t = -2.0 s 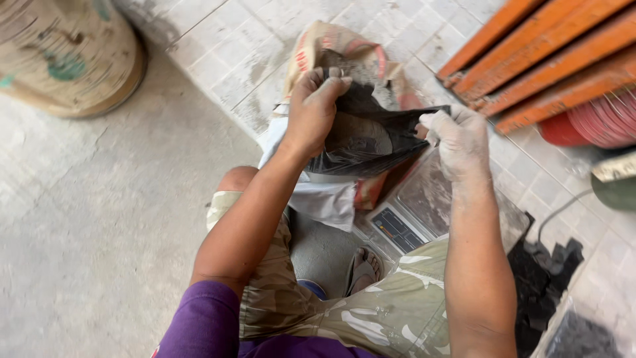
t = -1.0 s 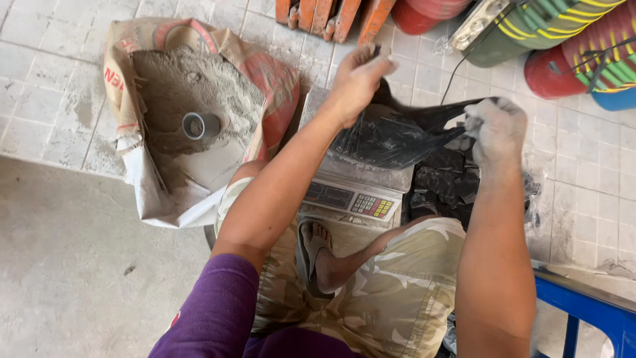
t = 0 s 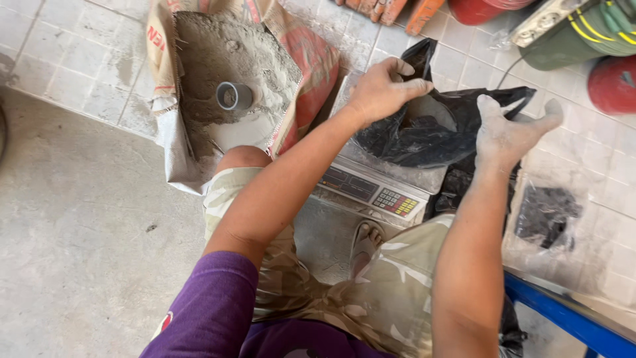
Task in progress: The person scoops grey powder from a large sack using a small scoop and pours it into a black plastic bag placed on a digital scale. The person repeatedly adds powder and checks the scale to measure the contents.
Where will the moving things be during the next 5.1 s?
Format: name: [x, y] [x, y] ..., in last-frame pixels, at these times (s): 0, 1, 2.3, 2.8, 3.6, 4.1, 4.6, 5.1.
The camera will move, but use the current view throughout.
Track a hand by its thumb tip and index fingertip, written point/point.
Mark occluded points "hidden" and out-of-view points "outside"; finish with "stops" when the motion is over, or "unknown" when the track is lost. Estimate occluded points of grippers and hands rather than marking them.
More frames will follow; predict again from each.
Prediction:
left hand: [429, 85]/[409, 80] [445, 90]/[412, 73] [444, 96]/[412, 69] [441, 96]/[410, 64] [439, 96]/[407, 65] [446, 99]/[415, 71] [448, 97]/[428, 77] [445, 94]/[420, 72]
right hand: [488, 96]/[543, 100] [493, 106]/[530, 106] [525, 106]/[566, 111] [515, 109]/[556, 109] [507, 105]/[544, 105] [493, 109]/[526, 107] [487, 108]/[519, 105] [490, 107]/[533, 105]

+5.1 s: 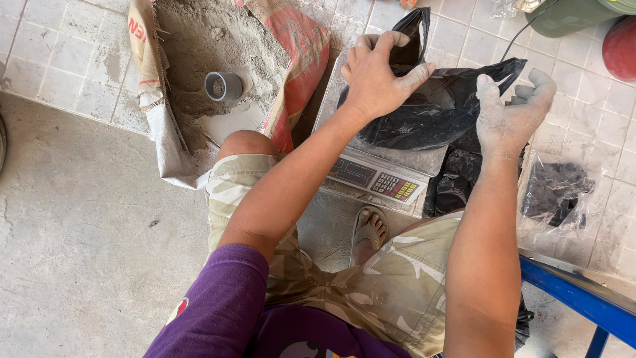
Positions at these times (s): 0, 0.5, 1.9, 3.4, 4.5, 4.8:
black plastic bag: [421, 108] [421, 108] [422, 107] [413, 98] [420, 100] [420, 100]
left hand: [431, 68]/[405, 46] [428, 69]/[401, 45] [427, 38]/[419, 51] [401, 31]/[372, 42] [425, 63]/[373, 16] [426, 68]/[382, 24]
right hand: [485, 79]/[531, 74] [483, 79]/[526, 73] [493, 71]/[488, 77] [527, 59]/[535, 83] [513, 60]/[558, 62] [516, 66]/[553, 66]

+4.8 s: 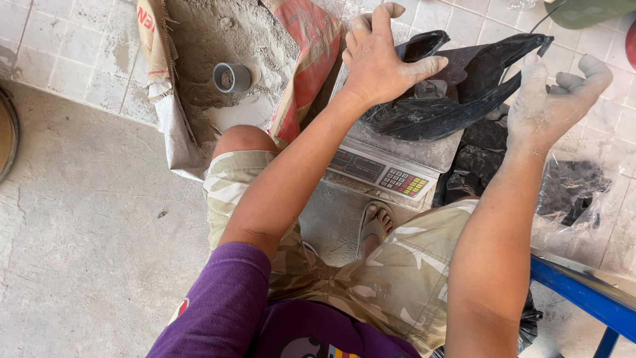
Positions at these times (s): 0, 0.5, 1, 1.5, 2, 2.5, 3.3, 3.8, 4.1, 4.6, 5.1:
black plastic bag: [439, 96] [439, 96] [437, 94] [449, 87] [443, 94] [439, 97] [439, 97] [435, 95] [398, 87] [201, 114] [196, 106]
left hand: [444, 62]/[399, 16] [443, 95]/[423, 54] outside/[428, 15] outside/[429, 13] [443, 43]/[426, 50] [442, 49]/[411, 43] [440, 51]/[410, 41] [437, 33]/[422, 39] outside/[338, 23] [141, 43]/[138, 33] [165, 106]/[163, 108]
right hand: [539, 62]/[579, 62] [503, 65]/[546, 62] [571, 26]/[551, 65] [581, 35]/[564, 62] [502, 65]/[515, 72] [512, 63]/[570, 60] [513, 62]/[565, 58] [512, 59]/[542, 58] [521, 15]/[520, 35] [268, 3]/[285, 23] [222, 28]/[238, 11]

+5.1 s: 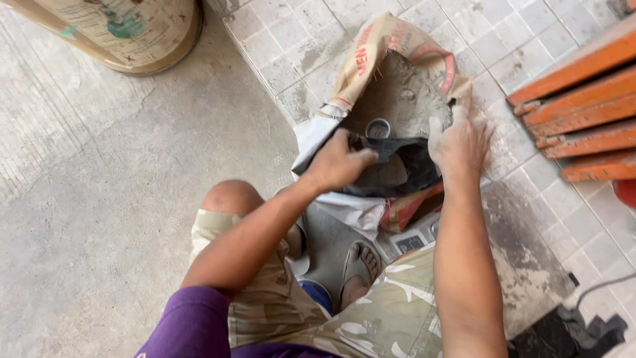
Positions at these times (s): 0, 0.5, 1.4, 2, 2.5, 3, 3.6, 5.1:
black plastic bag: [390, 167] [354, 160] [358, 160] [360, 172] [355, 174] [356, 165] [353, 169] [365, 171]
small grey cylindrical scoop: [378, 130] [377, 132] [384, 122] [402, 108] [359, 145] [360, 149] [360, 153] [377, 135]
left hand: [373, 155]/[357, 145] [356, 156]/[345, 147] [370, 126]/[368, 123] [375, 108]/[376, 113] [364, 112]/[367, 119] [364, 128]/[368, 140] [362, 121]/[367, 126] [372, 130]/[367, 131]
right hand: [436, 118]/[453, 112] [377, 140]/[383, 117] [386, 115]/[391, 115] [395, 118]/[415, 96] [354, 164]/[357, 132] [366, 151]/[368, 152] [362, 167]/[363, 132] [401, 191]/[401, 190]

